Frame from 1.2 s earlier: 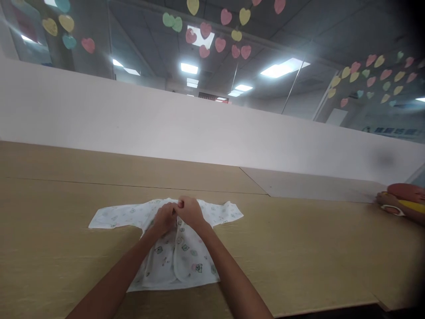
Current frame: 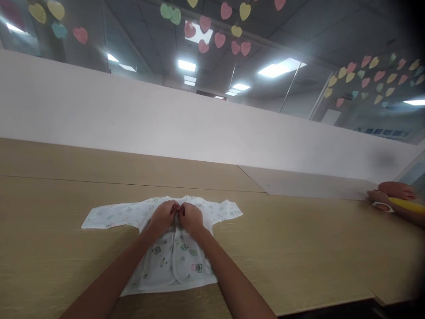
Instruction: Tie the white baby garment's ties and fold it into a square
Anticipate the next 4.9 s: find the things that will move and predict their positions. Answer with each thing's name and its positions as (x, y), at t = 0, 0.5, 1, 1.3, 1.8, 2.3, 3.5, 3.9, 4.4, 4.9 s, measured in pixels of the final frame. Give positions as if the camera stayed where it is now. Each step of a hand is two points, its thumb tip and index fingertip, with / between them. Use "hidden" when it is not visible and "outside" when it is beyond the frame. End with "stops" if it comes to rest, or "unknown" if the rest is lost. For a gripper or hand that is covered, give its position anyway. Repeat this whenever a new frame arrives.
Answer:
left hand: (175, 207)/(179, 210) (176, 206)/(181, 205) (176, 207)/(180, 206) (176, 205)/(177, 209) (177, 204)/(175, 206) (178, 213)/(178, 208) (180, 214)/(178, 210) (178, 236)/(166, 241) (176, 239)/(174, 244) (178, 239)/(170, 243)
right hand: (183, 209)/(181, 211) (183, 208)/(180, 210) (183, 208)/(178, 208) (182, 209)/(176, 211) (181, 209)/(174, 208) (182, 213)/(183, 219) (180, 224)/(186, 225) (178, 244)/(184, 242) (178, 243)/(183, 240) (179, 244)/(179, 242)

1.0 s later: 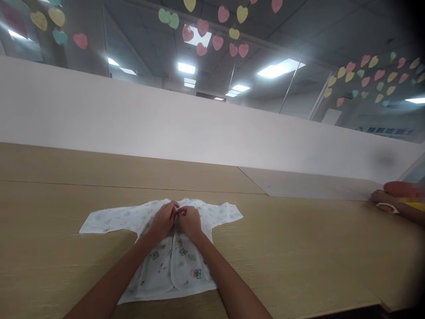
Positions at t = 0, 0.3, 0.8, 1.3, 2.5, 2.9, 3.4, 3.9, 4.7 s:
left hand: (174, 210)/(179, 210) (175, 209)/(175, 213) (176, 208)/(173, 209) (176, 217)/(177, 212) (178, 218)/(176, 213) (176, 241)/(164, 246) (174, 244)/(172, 249) (176, 244)/(167, 248) (168, 220)/(172, 222)
right hand: (182, 212)/(177, 212) (181, 213)/(174, 215) (179, 213)/(172, 212) (181, 217)/(182, 223) (178, 229)/(184, 230) (176, 249)/(182, 247) (176, 248)/(181, 245) (177, 249)/(177, 247) (174, 216)/(177, 215)

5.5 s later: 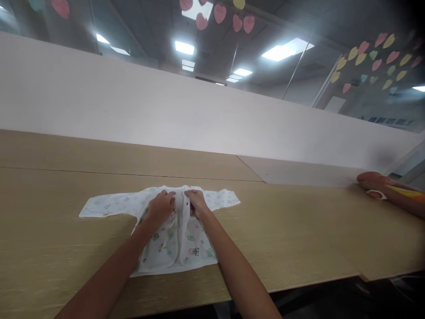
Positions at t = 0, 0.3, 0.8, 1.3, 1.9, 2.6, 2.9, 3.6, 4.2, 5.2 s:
left hand: (173, 198)/(175, 194) (172, 197)/(175, 197) (173, 197)/(174, 197) (173, 197)/(175, 196) (175, 195)/(176, 198) (173, 195)/(174, 198) (173, 194)/(174, 197) (172, 198)/(175, 194) (179, 204)/(182, 194) (177, 207)/(178, 198)
right hand: (185, 193)/(185, 195) (180, 197)/(179, 199) (179, 198)/(177, 198) (178, 198)/(178, 197) (177, 199)/(176, 199) (176, 198)/(176, 198) (177, 198)/(176, 198) (177, 198)/(181, 204) (177, 202)/(185, 210) (181, 207)/(182, 210)

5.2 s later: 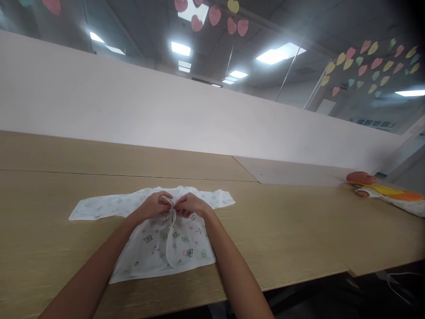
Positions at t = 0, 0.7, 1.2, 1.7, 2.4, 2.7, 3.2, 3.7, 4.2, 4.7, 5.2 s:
white patterned baby garment: (167, 230) (166, 230) (167, 230) (166, 230) (166, 233) (166, 232) (166, 231) (166, 231) (165, 233) (165, 227) (163, 219)
left hand: (171, 207)/(172, 199) (170, 207)/(173, 199) (171, 206)/(171, 196) (161, 212)/(166, 212) (166, 229)/(170, 229) (168, 226)/(171, 226) (169, 226)/(164, 218) (170, 223)/(171, 216) (166, 231)/(167, 223) (137, 197)/(130, 189) (113, 181)/(106, 184)
right hand: (175, 208)/(176, 211) (176, 209)/(174, 211) (173, 210)/(174, 212) (173, 214)/(178, 216) (174, 229)/(180, 227) (173, 227)/(176, 225) (172, 224)/(174, 225) (171, 230)/(172, 228) (171, 231)/(177, 227) (205, 189)/(204, 190) (220, 189)/(218, 189)

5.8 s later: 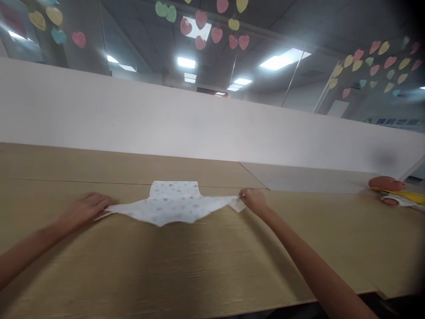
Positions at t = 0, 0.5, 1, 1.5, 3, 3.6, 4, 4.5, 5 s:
white patterned baby garment: (174, 205) (175, 211) (175, 210) (174, 210) (174, 210) (174, 208) (179, 209) (175, 210) (177, 232)
right hand: (244, 196)/(241, 197) (241, 194)/(238, 206) (236, 198)/(236, 195) (188, 198)/(193, 187) (195, 190)/(195, 191) (203, 194)/(203, 192) (208, 191)/(207, 191) (210, 223)/(199, 222) (221, 231)/(212, 229)

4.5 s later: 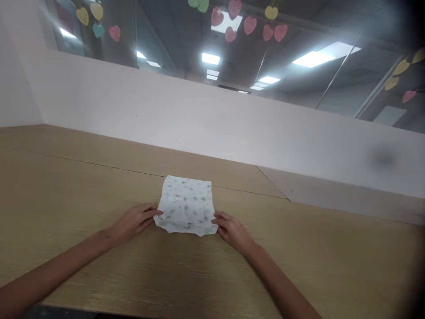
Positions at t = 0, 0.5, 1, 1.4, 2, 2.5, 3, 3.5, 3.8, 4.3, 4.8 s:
white patterned baby garment: (187, 206) (188, 230) (181, 217) (181, 215) (182, 217) stops
left hand: (153, 217)/(162, 213) (145, 231)/(159, 224) (159, 196)/(159, 195) (159, 197)/(159, 197) (159, 199)/(159, 200) (154, 195)/(158, 198) (155, 195)/(158, 199) (155, 196)/(158, 201) stops
right hand: (220, 226)/(209, 224) (235, 238)/(225, 234) (214, 205)/(211, 200) unknown

